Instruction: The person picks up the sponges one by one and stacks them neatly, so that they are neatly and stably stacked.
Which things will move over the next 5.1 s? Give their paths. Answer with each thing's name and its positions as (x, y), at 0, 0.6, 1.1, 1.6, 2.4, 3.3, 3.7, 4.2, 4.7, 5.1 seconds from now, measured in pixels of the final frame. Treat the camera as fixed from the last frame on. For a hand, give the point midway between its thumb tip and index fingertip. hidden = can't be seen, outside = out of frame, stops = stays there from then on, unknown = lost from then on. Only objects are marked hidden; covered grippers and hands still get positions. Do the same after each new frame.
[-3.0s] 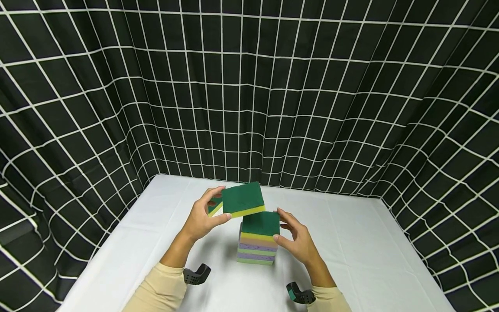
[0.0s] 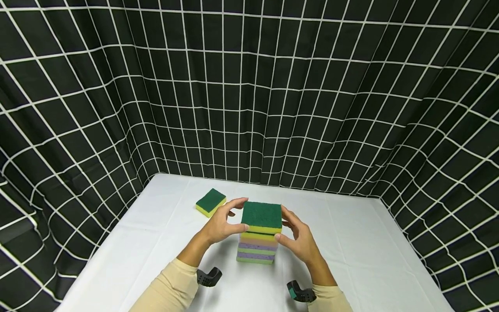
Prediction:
left hand: (252, 213) (252, 213) (253, 212) (253, 212) (240, 201) (198, 183) (201, 192) (205, 202) (209, 205) (209, 206)

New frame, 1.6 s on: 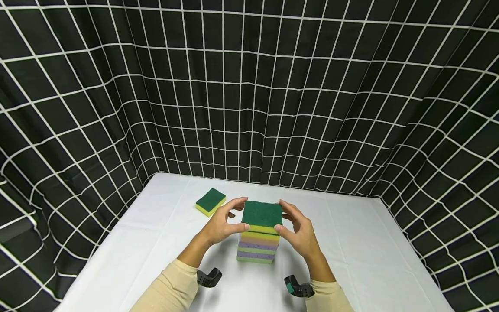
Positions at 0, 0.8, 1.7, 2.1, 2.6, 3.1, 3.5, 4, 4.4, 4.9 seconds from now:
green and yellow sponge: (211, 201) (211, 201) (211, 201) (211, 201) (211, 201) (209, 201) (210, 201) (207, 203) (206, 205) (202, 206)
left hand: (253, 212) (240, 201) (198, 183) (201, 192) (205, 202) (209, 204) (209, 206) (207, 207) (204, 209) (199, 208)

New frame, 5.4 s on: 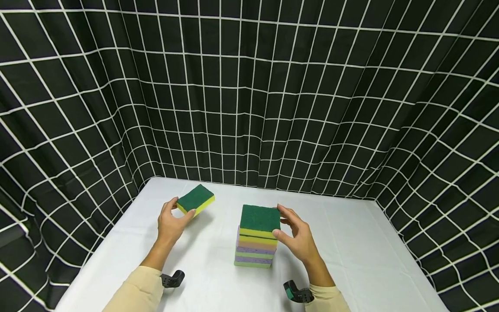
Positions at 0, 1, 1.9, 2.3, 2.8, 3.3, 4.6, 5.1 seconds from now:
green and yellow sponge: (196, 200) (201, 186) (225, 188) (237, 192) (250, 199) (258, 206) (262, 212) (262, 212)
left hand: (190, 204) (191, 191) (213, 189) (225, 192) (238, 197) (249, 201) (254, 205) (252, 206)

